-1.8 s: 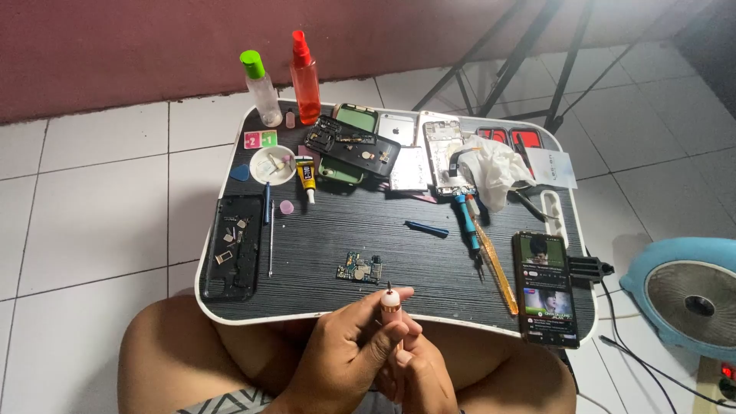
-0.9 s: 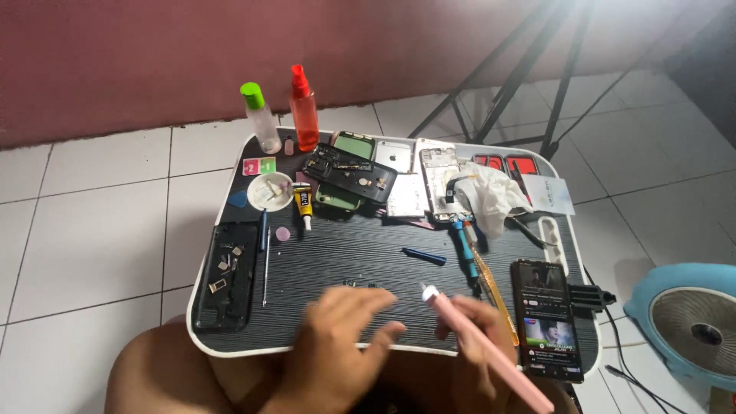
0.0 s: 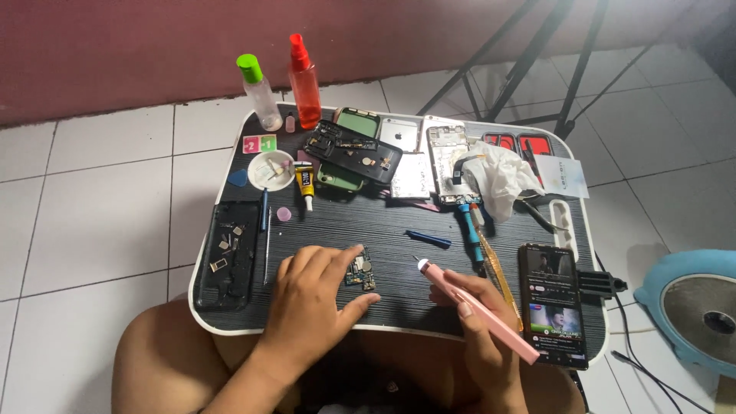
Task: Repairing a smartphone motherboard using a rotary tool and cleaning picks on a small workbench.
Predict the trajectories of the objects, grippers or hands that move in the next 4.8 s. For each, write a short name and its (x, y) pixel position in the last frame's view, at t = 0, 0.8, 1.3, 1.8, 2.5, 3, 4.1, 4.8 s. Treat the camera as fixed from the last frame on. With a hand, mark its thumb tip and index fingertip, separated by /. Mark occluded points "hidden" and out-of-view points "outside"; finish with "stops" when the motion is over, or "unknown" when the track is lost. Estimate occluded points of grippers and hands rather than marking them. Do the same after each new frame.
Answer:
pink rotary tool pen: (477, 310) (446, 330) (446, 329) (442, 333) (441, 337) stops
left hand: (376, 298)/(359, 250) (363, 293)/(367, 259) (364, 291)/(369, 260) (366, 284)/(366, 248) (373, 281)/(372, 243) stops
right hand: (463, 304)/(447, 276) (429, 326)/(420, 303) (428, 325)/(421, 299) (427, 326)/(413, 306) (428, 328)/(414, 306) (421, 332)/(414, 312) stops

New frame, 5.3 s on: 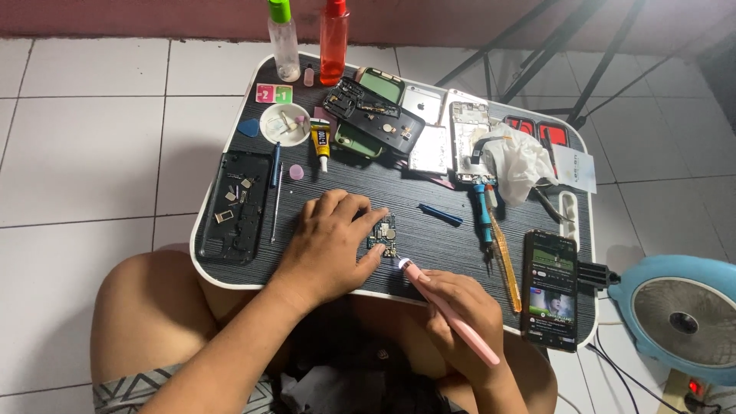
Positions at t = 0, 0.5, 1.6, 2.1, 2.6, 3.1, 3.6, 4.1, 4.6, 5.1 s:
pink rotary tool pen: (449, 310) (448, 312) (450, 312) (452, 311) (453, 304) (455, 297) (447, 293) (445, 294) (447, 292) (453, 291)
left hand: (382, 251)/(384, 211) (382, 249)/(384, 211) (381, 249)/(383, 211) (384, 250)/(386, 210) (391, 252)/(392, 226) (444, 295)/(445, 291) (438, 286)/(437, 286) (438, 286)/(436, 286) (442, 288)/(438, 285) (371, 252)/(377, 210)
right hand: (435, 304)/(420, 285) (432, 303)/(420, 285) (429, 297)/(423, 281) (435, 299)/(430, 280) (438, 295)/(436, 269) (432, 303)/(451, 261) (430, 289)/(447, 259) (433, 288)/(447, 261) (431, 288)/(451, 259) (419, 276)/(412, 258)

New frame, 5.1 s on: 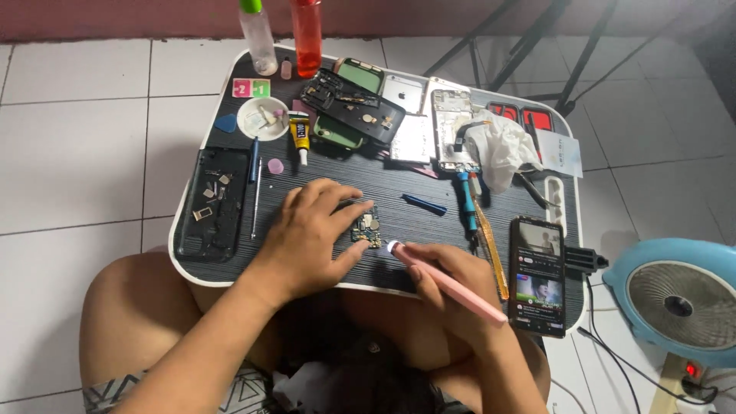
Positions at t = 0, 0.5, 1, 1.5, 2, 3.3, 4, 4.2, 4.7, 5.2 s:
right hand: (412, 268)/(405, 250) (413, 271)/(408, 254) (413, 272)/(405, 255) (412, 272)/(405, 256) (411, 272)/(403, 258) (411, 271)/(403, 255) (412, 272)/(405, 255) (412, 272)/(410, 256) (424, 282)/(397, 258) (418, 274)/(396, 256)

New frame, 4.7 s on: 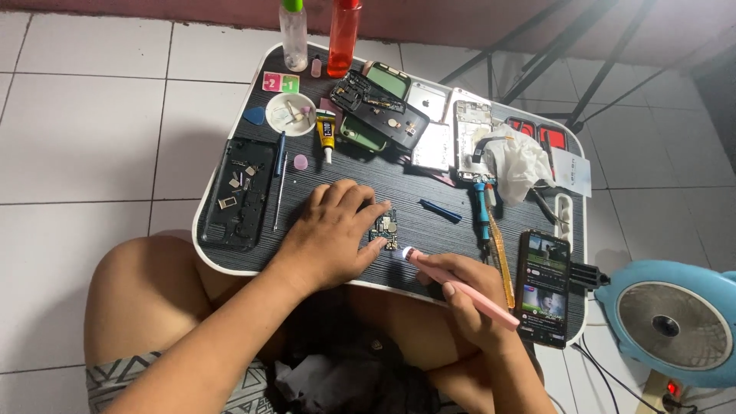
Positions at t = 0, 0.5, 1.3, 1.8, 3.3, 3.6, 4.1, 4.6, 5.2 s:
pink rotary tool pen: (461, 287) (458, 283) (459, 285) (460, 286) (459, 286) (465, 286) (468, 298) (478, 290) (481, 288)
small phone circuit board: (384, 229) (384, 227) (383, 228) (381, 230) (382, 227) (387, 226) (410, 227) stops
left hand: (383, 244)/(386, 206) (382, 242)/(385, 204) (383, 243)/(386, 205) (382, 246)/(385, 206) (377, 232)/(382, 200) (381, 238)/(391, 204) (405, 239)/(419, 203) (406, 239)/(418, 204) (406, 242)/(421, 209)
right hand: (445, 284)/(416, 260) (439, 276)/(415, 257) (440, 278)/(413, 259) (439, 278)/(413, 257) (428, 266)/(420, 253) (442, 263)/(426, 250) (445, 278)/(436, 261) (455, 274)/(442, 260) (451, 262)/(445, 255)

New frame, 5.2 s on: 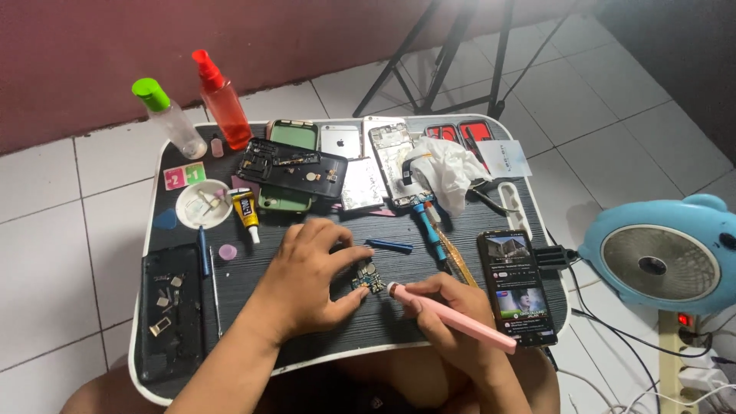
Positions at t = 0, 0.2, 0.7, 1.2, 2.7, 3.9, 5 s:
pink rotary tool pen: (452, 317) (454, 320) (453, 328) (449, 322) (445, 319) (476, 348) (452, 348)
small phone circuit board: (367, 276) (367, 282) (353, 298) (351, 291) (362, 275) stops
left hand: (365, 294)/(370, 253) (366, 298)/(370, 258) (351, 305)/(355, 272) (349, 299)/(350, 267) (362, 292)/(371, 261) (478, 371)/(463, 346) (450, 351)/(441, 341)
right hand: (413, 303)/(408, 293) (416, 303)/(409, 297) (415, 316)/(405, 308) (414, 309)/(403, 300) (409, 308)/(401, 296) (505, 368)/(435, 281) (447, 349)/(439, 283)

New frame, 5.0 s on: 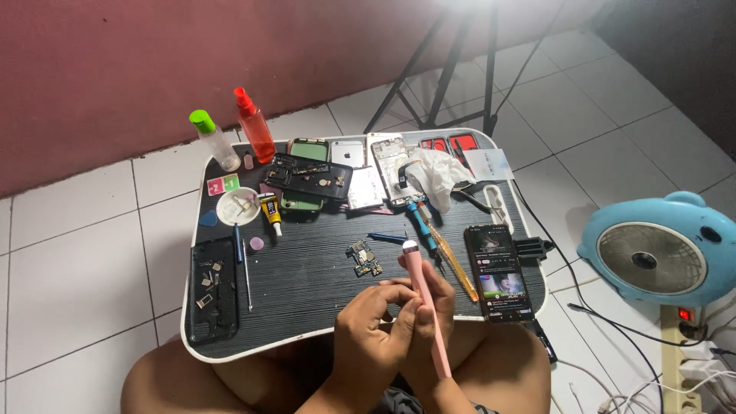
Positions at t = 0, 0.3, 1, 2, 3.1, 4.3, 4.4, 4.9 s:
pink rotary tool pen: (427, 308) (422, 310) (356, 326) (343, 324) (327, 333) (359, 282) (357, 282) (349, 280)
orange toothbrush: (450, 254) (450, 254) (443, 243) (405, 301) (396, 310) (420, 275) (421, 273) (410, 263)
left hand: (419, 302)/(416, 299) (416, 305)/(411, 301) (355, 289)/(360, 271) (349, 290)/(368, 272) (334, 306)/(347, 279) (361, 261)/(374, 246) (357, 260)/(374, 244) (353, 257)/(367, 242)
right hand: (423, 309)/(423, 264) (418, 313)/(421, 266) (442, 246)/(457, 254) (417, 321)/(421, 320) (408, 329)/(408, 320) unknown

